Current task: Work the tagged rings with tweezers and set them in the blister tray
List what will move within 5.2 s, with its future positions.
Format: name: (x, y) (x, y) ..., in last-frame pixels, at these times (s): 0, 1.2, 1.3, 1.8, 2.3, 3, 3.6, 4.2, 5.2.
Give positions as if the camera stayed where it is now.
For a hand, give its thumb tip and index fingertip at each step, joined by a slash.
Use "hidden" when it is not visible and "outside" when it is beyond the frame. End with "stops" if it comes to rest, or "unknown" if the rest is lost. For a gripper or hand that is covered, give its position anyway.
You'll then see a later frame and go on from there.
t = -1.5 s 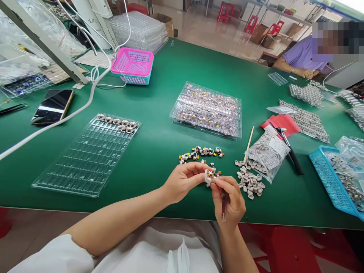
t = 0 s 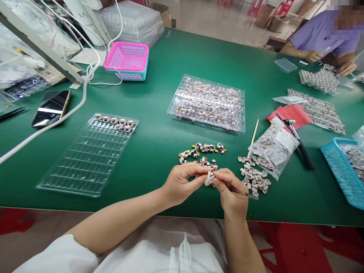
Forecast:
metal tweezers: (243, 194) (239, 188) (241, 191) (240, 194) (241, 194) (242, 196) (240, 198) (234, 190) (234, 195)

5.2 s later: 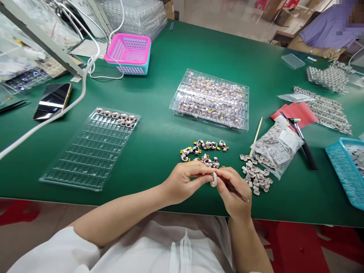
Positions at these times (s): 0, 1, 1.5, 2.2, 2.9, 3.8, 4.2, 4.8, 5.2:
white ring-shaped earpiece with yellow tag: (214, 180) (218, 189) (217, 198) (216, 185) (212, 181) (218, 183) (213, 187) (212, 190) (183, 209)
metal tweezers: (236, 193) (228, 195) (235, 217) (225, 194) (215, 201) (224, 198) (218, 208) (222, 211) (209, 222)
left hand: (212, 178)/(219, 174) (213, 190)/(215, 167) (215, 209)/(230, 183) (216, 200)/(226, 174) (213, 176)/(208, 176) (213, 185)/(218, 175) (216, 195)/(222, 179) (218, 204)/(222, 176) (188, 198)/(188, 189)
right hand: (216, 179)/(213, 174) (214, 185)/(210, 173) (211, 192)/(207, 188) (211, 181)/(208, 182) (213, 182)/(213, 170) (213, 184)/(213, 174) (211, 189)/(209, 181) (212, 191)/(212, 180) (198, 200)/(195, 185)

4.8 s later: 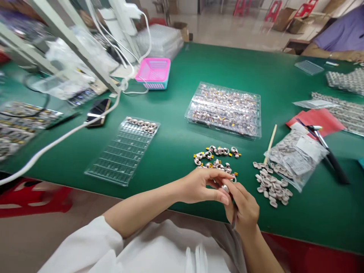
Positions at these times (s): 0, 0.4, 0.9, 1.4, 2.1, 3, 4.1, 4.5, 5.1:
white ring-shaped earpiece with yellow tag: (225, 189) (202, 197) (135, 127) stops
white ring-shaped earpiece with yellow tag: hidden hidden hidden hidden (223, 180) (221, 181) (227, 185) (222, 186) (219, 191)
metal tweezers: (235, 214) (222, 222) (239, 210) (261, 194) (236, 184) (240, 181) (235, 199) (241, 193) (237, 202)
left hand: (231, 206)/(235, 180) (203, 195)/(202, 189) (135, 127)/(137, 127) (139, 132)/(144, 132) (216, 184)/(222, 174) (215, 180)/(222, 175) (221, 188)/(226, 184) (216, 189)/(219, 184) (215, 190)/(220, 184)
right hand: (224, 194)/(225, 182) (211, 201)/(209, 184) (226, 196)/(225, 184) (251, 186)/(247, 181) (232, 179)/(229, 179) (228, 175)/(226, 176) (232, 180)/(231, 180) (231, 182)/(229, 181) (224, 196)/(220, 188)

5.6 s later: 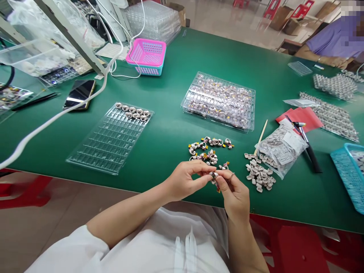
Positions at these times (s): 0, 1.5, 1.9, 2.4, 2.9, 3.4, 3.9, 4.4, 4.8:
white ring-shaped earpiece with yellow tag: (214, 178) (214, 180) (210, 186) (207, 188) (214, 183) (217, 178) (217, 178) (214, 180) (206, 190)
metal tweezers: (229, 180) (228, 189) (232, 195) (233, 198) (237, 200) (241, 190) (240, 191) (233, 196) (228, 200)
left hand: (211, 177)/(216, 171) (214, 182)/(215, 177) (211, 192)/(208, 180) (210, 193)/(207, 184) (215, 188)/(210, 181) (216, 183)/(216, 178) (217, 183)/(216, 178) (214, 184)/(212, 180) (206, 197)/(202, 185)
right hand: (219, 178)/(214, 175) (216, 185)/(214, 180) (213, 191)/(210, 187) (210, 192)/(208, 191) (217, 186)/(216, 182) (218, 181)/(218, 176) (219, 181)/(218, 177) (217, 184)/(215, 180) (208, 193)/(206, 189)

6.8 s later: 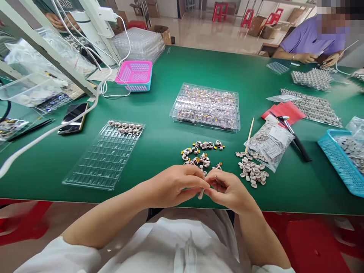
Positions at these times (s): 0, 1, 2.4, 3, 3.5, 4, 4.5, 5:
white ring-shaped earpiece with yellow tag: (202, 193) (203, 181) (200, 177) (200, 185) (202, 175) (200, 172) stops
metal tweezers: (217, 182) (219, 178) (218, 183) (213, 189) (215, 175) (212, 171) (210, 175) (212, 178)
left hand: (200, 187)/(211, 193) (198, 177)/(207, 176) (206, 176)/(203, 175) (204, 189)/(201, 184) (204, 176)/(201, 172) (197, 179)/(201, 176) (196, 181)/(200, 177) (198, 179)/(198, 175)
right hand: (206, 190)/(204, 190) (208, 180)/(205, 181) (206, 182)/(204, 180) (209, 190)/(202, 191) (204, 178)/(206, 182) (202, 175)/(203, 178) (201, 177)/(206, 183) (203, 179)/(202, 182)

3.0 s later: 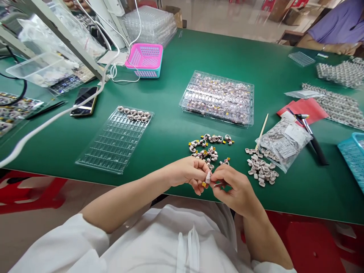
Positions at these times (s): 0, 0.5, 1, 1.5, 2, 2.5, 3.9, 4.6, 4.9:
white ring-shaped earpiece with yellow tag: (208, 178) (210, 169) (208, 166) (208, 166) (207, 166) (209, 168) (209, 170) (208, 180) (207, 181)
metal tweezers: (222, 184) (224, 170) (221, 166) (219, 169) (220, 173) (221, 184) (214, 205) (217, 208) (218, 210)
left hand: (212, 183)/(209, 178) (213, 170)/(209, 166) (205, 172)/(209, 169) (203, 174)/(208, 170) (206, 173)/(205, 169) (210, 177)/(206, 172) (207, 175)/(207, 168) (210, 182)/(210, 178) (213, 184)/(211, 182)
right hand: (216, 185)/(210, 185) (212, 172)/(214, 177) (210, 169)/(211, 171) (209, 170)/(213, 177) (211, 173)/(210, 176) (211, 178)/(208, 177) (216, 183)/(208, 174) (217, 191)/(208, 187) (218, 195)/(204, 190)

